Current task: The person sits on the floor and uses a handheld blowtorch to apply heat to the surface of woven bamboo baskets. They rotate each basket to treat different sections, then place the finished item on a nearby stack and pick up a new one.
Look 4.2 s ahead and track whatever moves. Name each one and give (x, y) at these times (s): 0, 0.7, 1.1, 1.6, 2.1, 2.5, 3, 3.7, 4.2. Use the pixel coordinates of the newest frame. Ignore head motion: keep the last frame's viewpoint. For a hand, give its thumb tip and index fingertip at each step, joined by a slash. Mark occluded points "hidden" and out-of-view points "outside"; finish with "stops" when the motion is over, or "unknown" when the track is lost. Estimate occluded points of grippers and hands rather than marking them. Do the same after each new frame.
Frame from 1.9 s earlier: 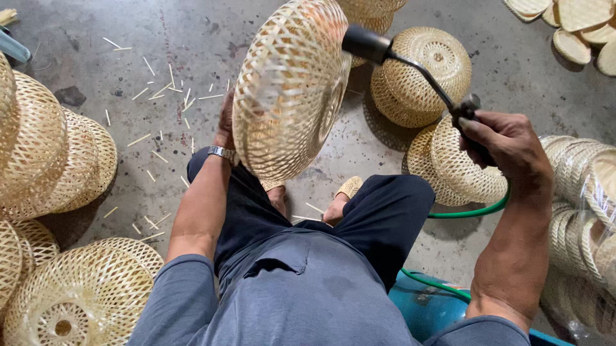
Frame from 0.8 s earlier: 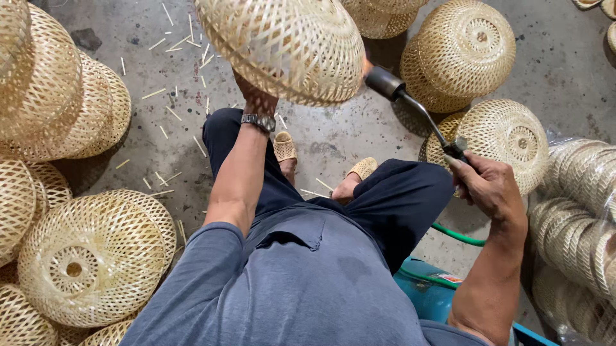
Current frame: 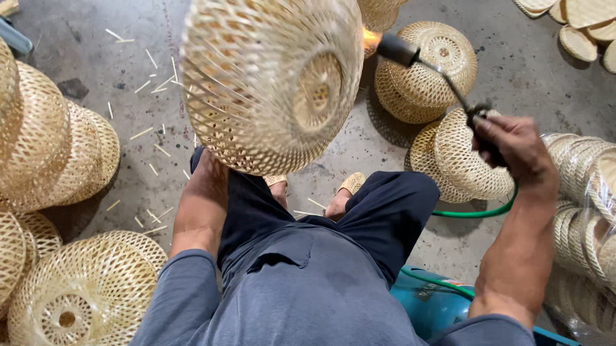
gas blowtorch: (452, 88) (429, 124) (466, 73) (402, 150) (447, 72) (440, 125) (407, 140) (387, 136) (377, 138)
round woven bamboo basket: (272, 82) (278, 71) (290, 93) (260, 63) (292, 92) (270, 81) (271, 66) (266, 73) (247, 69)
left hand: (220, 87)/(238, 79) (228, 92)/(242, 83) (229, 102)/(250, 96) (229, 83)/(244, 72) (231, 86)/(250, 80) (234, 92)/(253, 85) (228, 69)/(226, 55) (228, 70)/(228, 60) (219, 66)/(218, 56)
right hand: (479, 122)/(470, 128) (460, 153)/(458, 161) (499, 107)/(491, 120) (435, 179)/(434, 191) (485, 108)/(478, 122) (466, 158)/(458, 161) (439, 182)/(435, 196) (410, 173)/(411, 185) (395, 173)/(393, 178)

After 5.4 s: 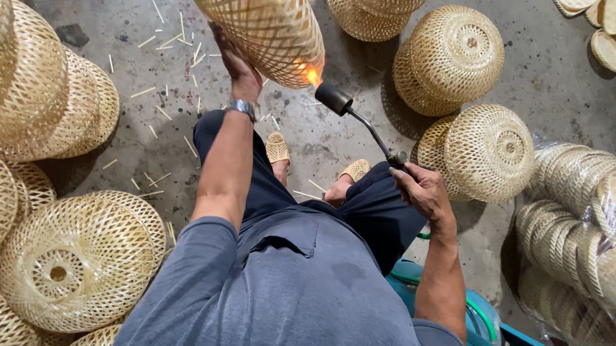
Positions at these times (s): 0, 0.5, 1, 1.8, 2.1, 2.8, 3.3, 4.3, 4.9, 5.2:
gas blowtorch: (375, 136) (378, 132) (378, 127) (380, 122) (378, 120) (375, 125) (382, 116) (425, 90) (476, 60) (435, 53)
round woven bamboo basket: (265, 34) (259, 39) (252, 36) (246, 35) (235, 40) (259, 40) (256, 43) (251, 28) (284, 34) (302, 40)
left hand: (213, 35)/(223, 23) (201, 24)/(200, 13) (210, 34)/(210, 25) (197, 36)/(194, 26) (203, 43)/(203, 30) (183, 27)/(206, 11) (217, 25)/(222, 13) (284, 98)/(265, 66) (278, 120)/(281, 96) (288, 101)/(295, 90)
right hand: (395, 172)/(396, 182) (398, 169)/(396, 179) (397, 163)/(394, 173) (397, 160)/(393, 167) (395, 158)/(392, 167) (396, 158)/(394, 167) (400, 156)/(399, 168) (445, 136)/(440, 148) (492, 104)/(482, 112) (463, 94)/(457, 93)

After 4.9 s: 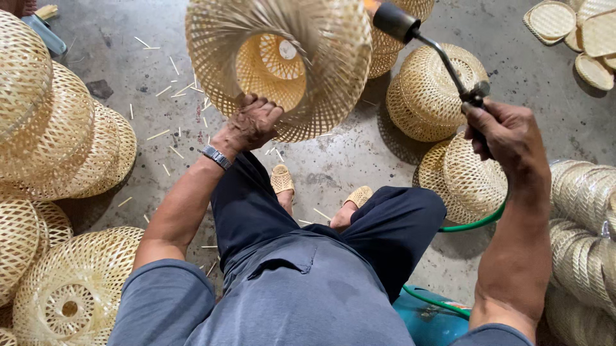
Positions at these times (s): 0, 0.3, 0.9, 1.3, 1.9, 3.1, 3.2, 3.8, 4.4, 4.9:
gas blowtorch: (450, 69) (412, 66) (367, 90) (362, 76) (380, 92) (391, 83) (352, 88) (456, 107) (448, 102) (398, 117)
round woven bamboo basket: (279, 60) (295, 64) (310, 59) (327, 62) (295, 74) (299, 67) (306, 71) (303, 85) (247, 71) (255, 51)
left hand: (277, 136)/(279, 115) (286, 119)/(292, 108) (304, 109)/(316, 95) (312, 121)/(324, 103) (309, 120)/(315, 100) (299, 127)/(306, 116) (302, 128)/(300, 123) (258, 97)/(260, 93) (225, 96)/(246, 91) (211, 65)/(222, 49)
right hand: (471, 108)/(463, 116) (441, 100)/(437, 100) (391, 117)/(403, 121) (378, 97)/(391, 103) (398, 130)/(407, 127) (412, 122)/(411, 114) (385, 128)/(380, 124) (486, 147)/(479, 154) (474, 141)/(466, 147) (425, 162)/(422, 172)

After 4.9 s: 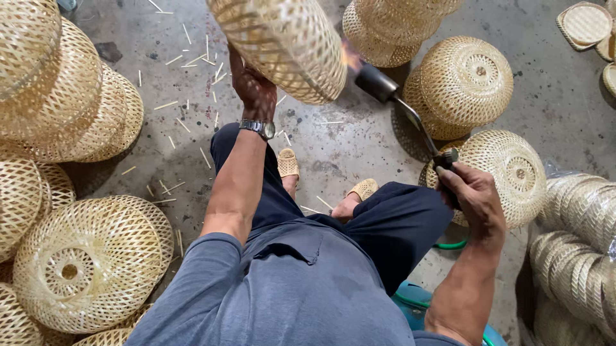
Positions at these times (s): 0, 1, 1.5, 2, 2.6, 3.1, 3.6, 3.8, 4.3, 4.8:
gas blowtorch: (420, 125) (431, 104) hidden hidden (492, 113) (577, 142) (574, 140) (546, 122) (564, 133) (560, 130)
round woven bamboo basket: (281, 40) (94, 176) outside outside (57, 328) stops
round woven bamboo basket: (499, 178) (499, 178) (499, 178) (499, 178) (499, 178) (499, 178) (499, 178) (499, 178) (602, 119) (596, 108)
left hand: (232, 49)/(245, 33) (212, 138)/(141, 115) (109, 261)/(17, 287) (76, 315)/(12, 345) (164, 180)/(128, 160) (334, 132)/(337, 103) (430, 159)/(421, 138) (448, 166)/(450, 146) (482, 177)/(517, 163) (463, 165)/(498, 153)
right hand: (441, 175)/(437, 184) (429, 109)/(426, 112) unknown

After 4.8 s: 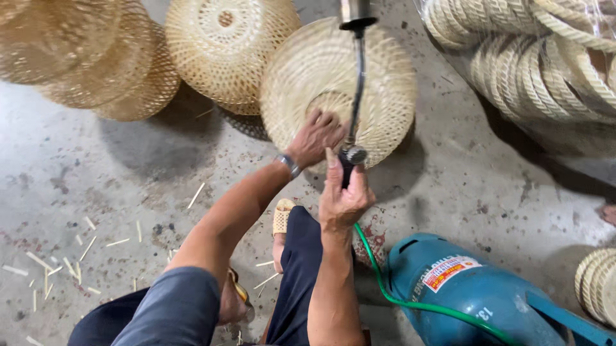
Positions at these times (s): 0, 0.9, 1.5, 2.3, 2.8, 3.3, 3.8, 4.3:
gas blowtorch: (356, 101) (220, 262) outside outside outside outside (206, 315) (211, 313)
round woven bamboo basket: (339, 94) (39, 306) outside (32, 333) (92, 258) (96, 251) (77, 256) (71, 288)
left hand: (336, 151)/(353, 116) (152, 267)/(63, 273) outside (19, 321)/outside (57, 270)/(87, 253) (66, 283)/(97, 251) (89, 284)/(102, 266) (76, 307)/(97, 282)
right hand: (335, 157)/(346, 152) (264, 308)/(268, 292) outside outside outside outside outside/(256, 345) outside

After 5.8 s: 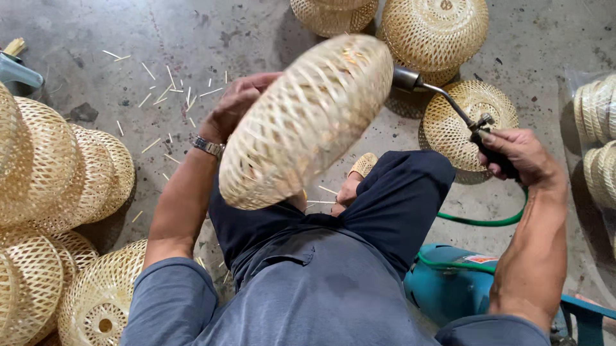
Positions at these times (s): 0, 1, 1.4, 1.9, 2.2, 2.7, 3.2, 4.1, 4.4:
gas blowtorch: (454, 106) (419, 104) (434, 89) (390, 114) (390, 121) (381, 126) (376, 138) (399, 121) (412, 116)
round woven bamboo basket: (306, 121) (264, 68) (278, 77) (269, 70) (270, 72) (267, 73) (253, 64) (229, 67) (217, 79)
left hand: (262, 106)/(287, 74) (295, 98)/(251, 45) (281, 100)/(236, 51) (275, 81)/(233, 56) (267, 80)/(228, 62) (242, 68)/(223, 72) (213, 81)/(237, 77) (206, 87)/(232, 71) (200, 88)/(228, 74)
right hand: (487, 136)/(479, 143) (451, 134)/(451, 143) (458, 131)/(454, 138) (425, 148)/(426, 147) (423, 157)/(424, 158) (407, 169)/(406, 168) (406, 173)/(404, 174) (424, 162)/(423, 174) (439, 155)/(434, 166)

